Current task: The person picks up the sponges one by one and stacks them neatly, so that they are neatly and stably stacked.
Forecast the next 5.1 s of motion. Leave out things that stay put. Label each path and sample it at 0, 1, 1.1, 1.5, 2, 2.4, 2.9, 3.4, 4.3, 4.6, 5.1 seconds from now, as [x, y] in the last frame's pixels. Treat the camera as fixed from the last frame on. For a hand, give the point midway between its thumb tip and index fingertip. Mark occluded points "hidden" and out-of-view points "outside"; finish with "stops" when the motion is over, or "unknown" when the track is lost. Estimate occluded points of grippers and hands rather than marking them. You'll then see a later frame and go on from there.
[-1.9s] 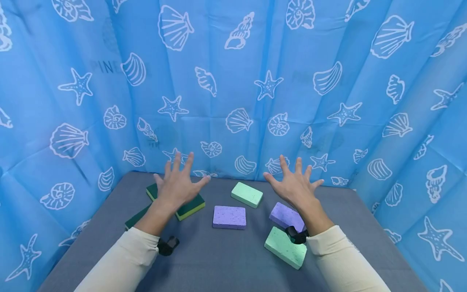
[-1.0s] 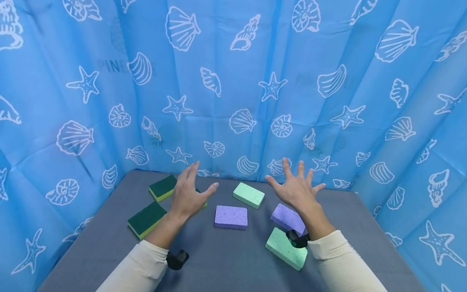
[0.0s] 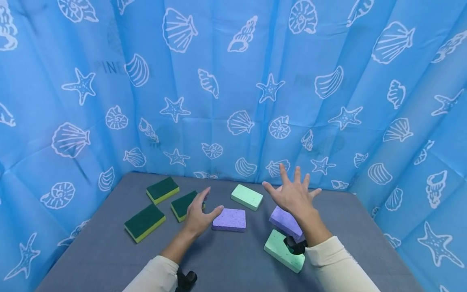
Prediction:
light green sponge: [284, 251] [284, 251] [284, 251] [284, 251] [284, 251] [284, 251] [284, 251] [284, 251] [284, 247] [284, 245] [282, 219]
left hand: [221, 197] [223, 212] [224, 214] stops
right hand: [278, 173] [276, 177] [276, 177] [279, 178] [282, 180] [292, 188] [307, 207] [306, 231] [295, 252] [297, 251] [298, 223]

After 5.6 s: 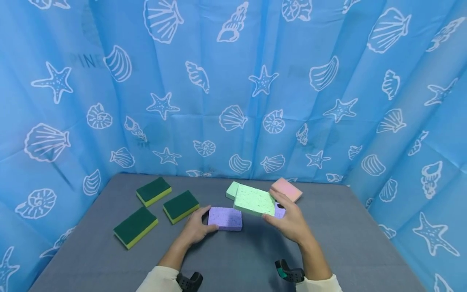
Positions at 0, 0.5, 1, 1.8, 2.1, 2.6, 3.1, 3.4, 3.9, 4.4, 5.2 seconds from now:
light green sponge: [255, 201] [233, 205] [227, 211] [226, 213] stops
right hand: [271, 203] [248, 205] [242, 210] stops

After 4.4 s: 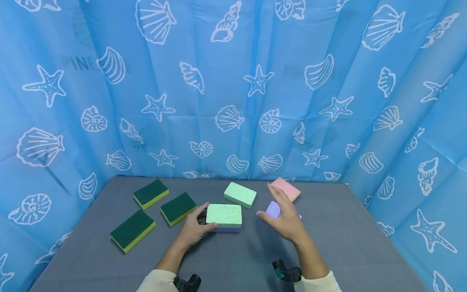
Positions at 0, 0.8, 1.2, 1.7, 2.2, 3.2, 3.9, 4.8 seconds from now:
purple sponge: [274, 211] [274, 211] [274, 211] [274, 211] [285, 217] [288, 216] [288, 209] [270, 197]
right hand: [268, 199] [297, 199] [299, 205] [299, 212] [298, 218] [301, 218] [301, 211] [284, 201]

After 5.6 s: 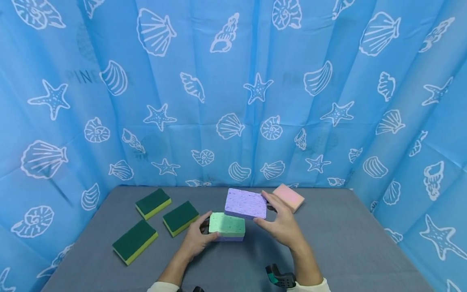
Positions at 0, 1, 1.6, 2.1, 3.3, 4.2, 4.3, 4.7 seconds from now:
purple sponge: [245, 204] [231, 210] [228, 216] [227, 219] hidden [227, 219] stops
left hand: [220, 222] [220, 222] [221, 222] [220, 222] [220, 222] [222, 212] stops
right hand: [263, 205] [247, 210] [244, 213] [242, 216] unknown

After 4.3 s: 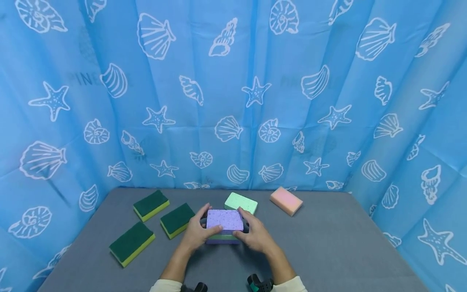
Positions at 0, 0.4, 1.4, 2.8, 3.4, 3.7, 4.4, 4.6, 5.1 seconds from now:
light green sponge: [241, 203] [241, 203] [241, 203] [240, 203] [245, 204] [249, 205] [257, 199] stops
right hand: [241, 220] [242, 217] [261, 194] [256, 208] [261, 208] [265, 209] [274, 204] stops

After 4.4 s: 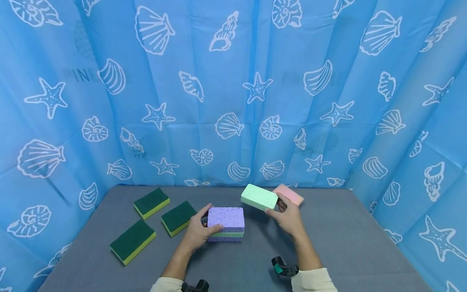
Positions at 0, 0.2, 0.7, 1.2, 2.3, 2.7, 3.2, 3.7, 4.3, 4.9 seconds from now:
light green sponge: [259, 198] [260, 197] [260, 196] [255, 195] [234, 199] [230, 203] [228, 208] [227, 211] stops
right hand: [276, 201] [276, 201] [276, 200] [275, 198] [253, 200] [249, 203] [246, 208] [245, 210] stops

